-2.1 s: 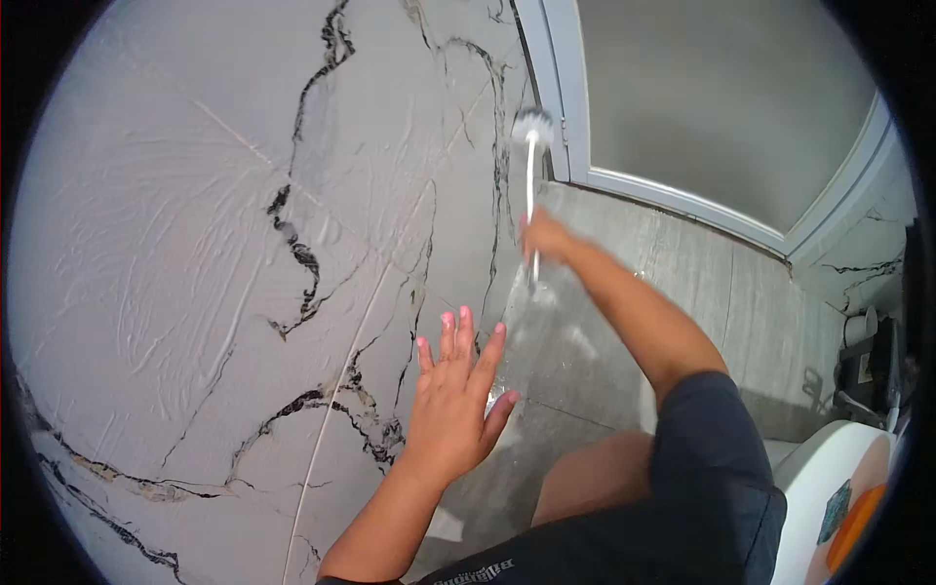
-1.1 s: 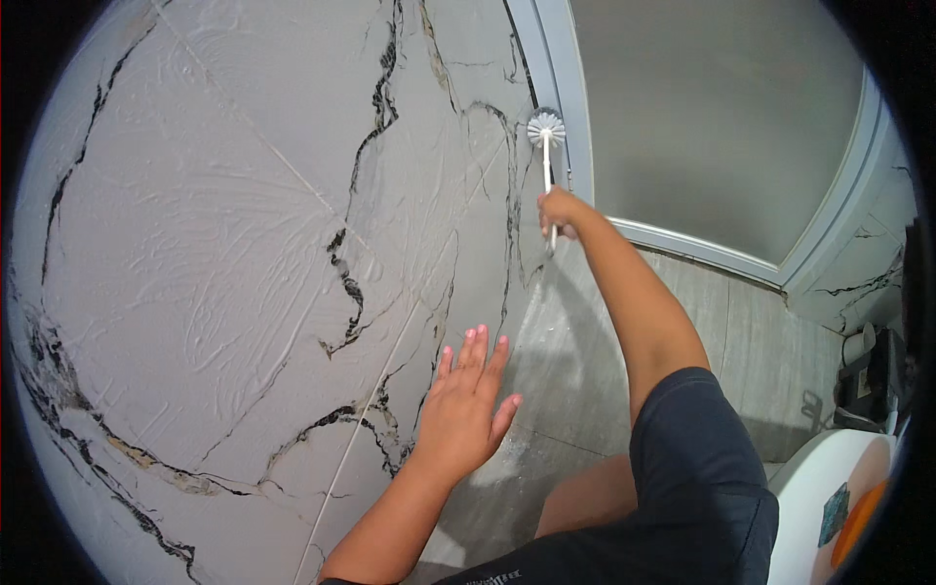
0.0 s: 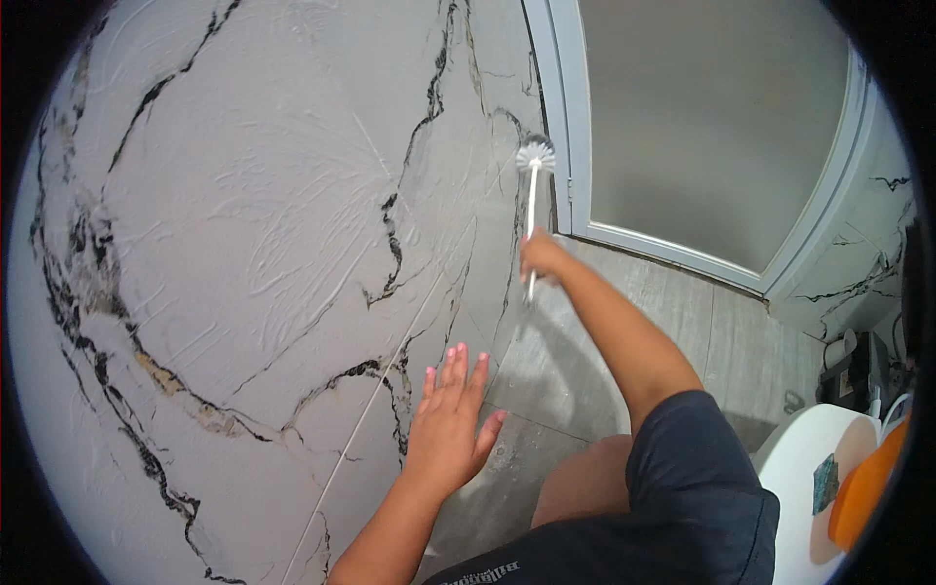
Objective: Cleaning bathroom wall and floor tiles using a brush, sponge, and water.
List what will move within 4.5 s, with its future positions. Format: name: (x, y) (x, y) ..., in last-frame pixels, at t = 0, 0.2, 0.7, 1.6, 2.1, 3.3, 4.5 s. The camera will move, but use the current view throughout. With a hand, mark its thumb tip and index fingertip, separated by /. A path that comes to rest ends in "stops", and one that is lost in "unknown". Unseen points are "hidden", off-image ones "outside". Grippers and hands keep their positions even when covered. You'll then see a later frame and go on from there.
white toilet brush: (532, 211) (501, 339) (494, 373) (509, 296) (513, 328) (544, 366) (530, 402)
left hand: (496, 417)/(483, 358) (480, 439)/(460, 383) (433, 472)/(405, 421) (435, 490)/(412, 442) (448, 488)/(427, 438) (478, 460)/(465, 415) (519, 395)/(514, 362)
right hand: (513, 255)/(518, 250) (501, 385)/(502, 372) (489, 433)/(493, 423) (493, 335)/(500, 339) (500, 366)/(502, 365) (554, 397)/(554, 400) (548, 428)/(545, 419)

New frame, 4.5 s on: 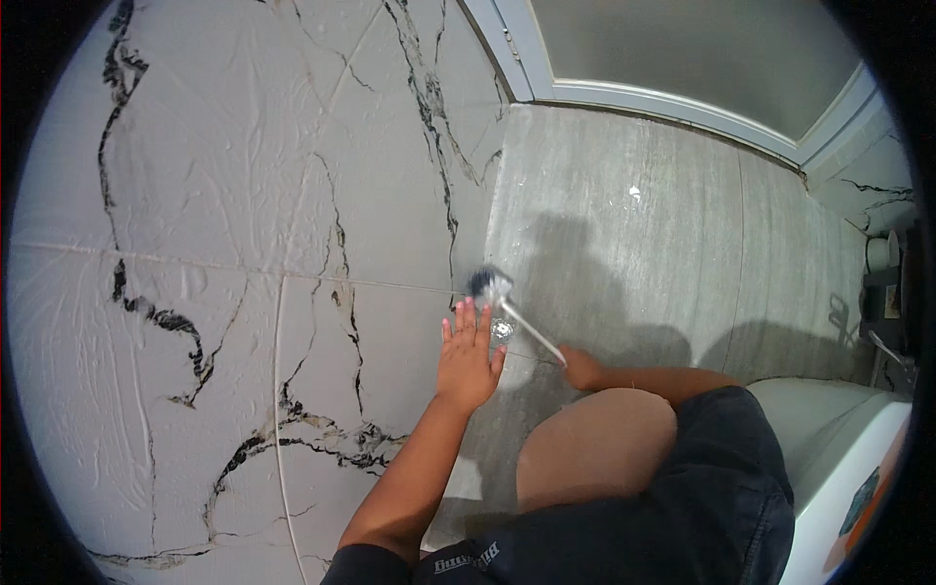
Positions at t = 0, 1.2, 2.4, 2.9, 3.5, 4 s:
white toilet brush: (528, 326) (529, 288) (533, 182) (535, 147) (534, 148) (531, 183)
left hand: (499, 348)/(483, 305) (505, 367)/(486, 329) (510, 356)/(487, 315) (507, 363)/(487, 320) (508, 364)/(489, 321) unknown
right hand: (555, 356)/(550, 342) (537, 328)/(542, 329) (539, 222)/(545, 223) (533, 177)/(540, 184) (541, 194)/(550, 193) (550, 241)/(558, 227)

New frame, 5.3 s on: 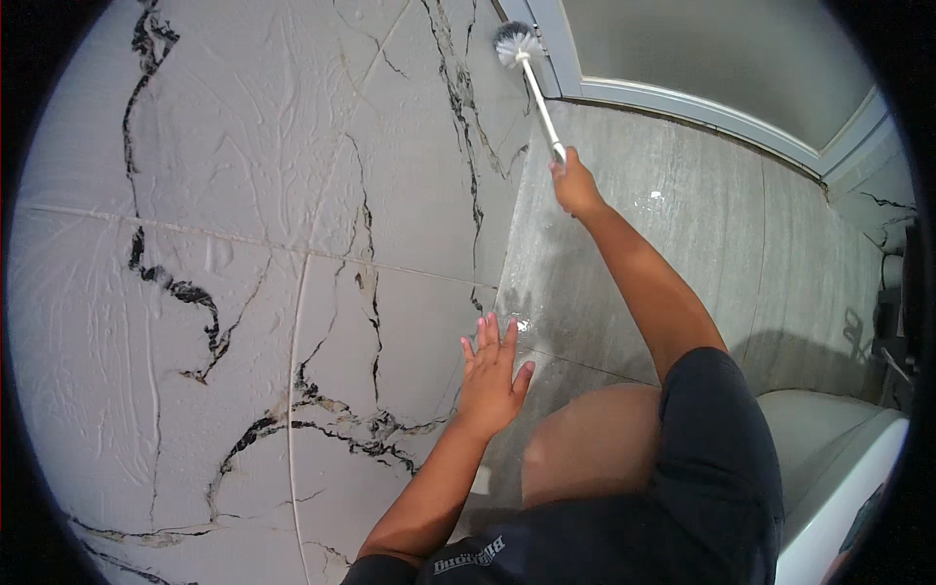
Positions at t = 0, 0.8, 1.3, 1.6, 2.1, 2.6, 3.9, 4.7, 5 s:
white toilet brush: (541, 107) (552, 228) (529, 133) (538, 211) (554, 278) (550, 289) (509, 202) (525, 278) (512, 254)
right hand: (550, 169)/(560, 166) (572, 283)/(579, 263) (548, 209)/(557, 195) (564, 280)/(571, 268) (575, 331)/(581, 309) (577, 336)/(581, 316) (546, 289)/(555, 277) (557, 318)/(564, 308) (554, 309)/(561, 299)

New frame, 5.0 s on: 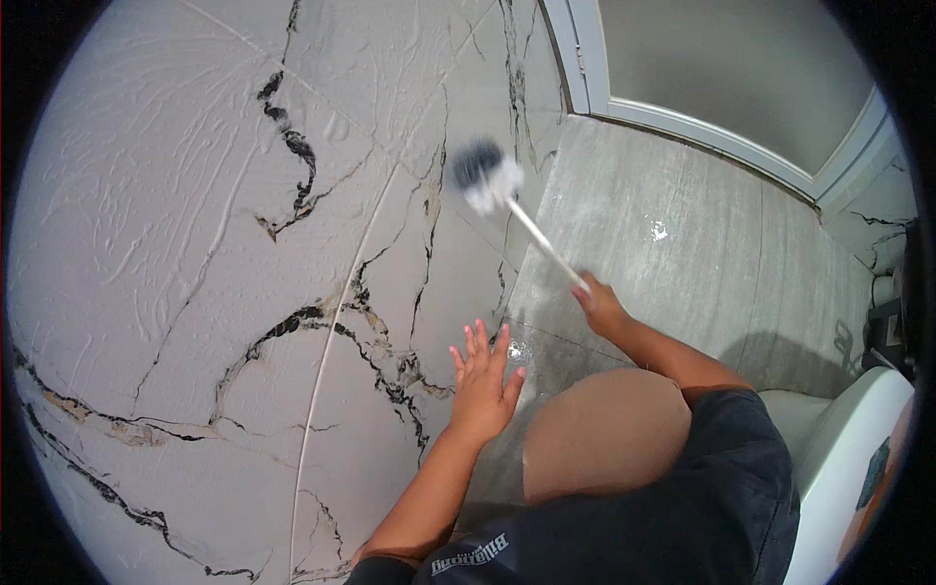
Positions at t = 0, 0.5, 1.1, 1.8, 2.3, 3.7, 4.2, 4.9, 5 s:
white toilet brush: (538, 237) (568, 304) (569, 297) (565, 279) (571, 273) (576, 224) (568, 237) (546, 162) (547, 203)
right hand: (573, 289)/(578, 284) (610, 331)/(615, 333) (611, 324)/(619, 332) (585, 318)/(584, 337) (580, 303)/(581, 326) (586, 255)/(583, 274) (587, 289)/(587, 301) (563, 234)/(565, 243) (565, 265)/(568, 270)

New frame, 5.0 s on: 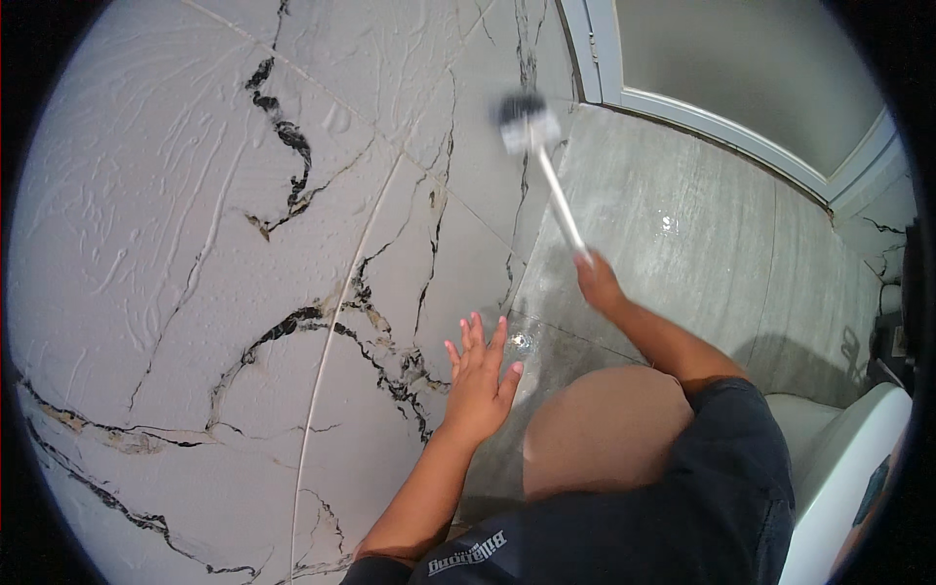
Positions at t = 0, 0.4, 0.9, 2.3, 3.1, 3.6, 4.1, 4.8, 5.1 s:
white toilet brush: (557, 195) (557, 161) (560, 189) (554, 211) (572, 220) (612, 262) (432, 421) (400, 531) (413, 417)
right hand: (575, 259)/(577, 264) (575, 235)/(576, 239) (581, 254)/(582, 256) (572, 259)/(571, 256) (565, 251)/(565, 260) (601, 320)/(591, 326) (426, 528)/(418, 537) outside/(415, 578) (402, 498)/(410, 505)

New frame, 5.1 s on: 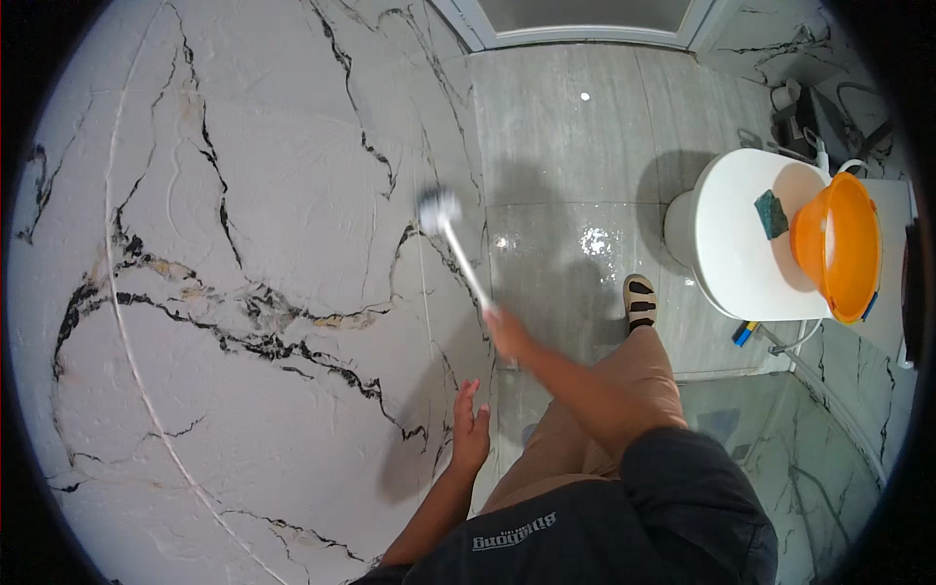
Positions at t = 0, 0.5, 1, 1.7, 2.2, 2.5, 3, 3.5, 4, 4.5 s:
white toilet brush: (467, 269) (532, 288) (683, 237) (569, 335) (493, 370) (493, 370) (484, 331) (483, 347) (494, 381) (496, 405)
left hand: (484, 409)/(475, 383) (553, 307)/(559, 312) (691, 264)/(694, 269) (580, 342)/(584, 347) (493, 374)/(506, 374) (490, 386)/(498, 378) (468, 410)/(451, 390) (481, 403)/(458, 381) (483, 403)/(452, 380) (485, 410)/(456, 388)
right hand: (483, 313)/(488, 325) (572, 347)/(567, 331) (797, 233)/(793, 234) (747, 231)/(735, 228) (508, 398)/(505, 377) (505, 400)/(502, 404) (497, 363)/(499, 368) (498, 382)/(502, 382) (512, 404)/(518, 408) (513, 419)/(519, 424)

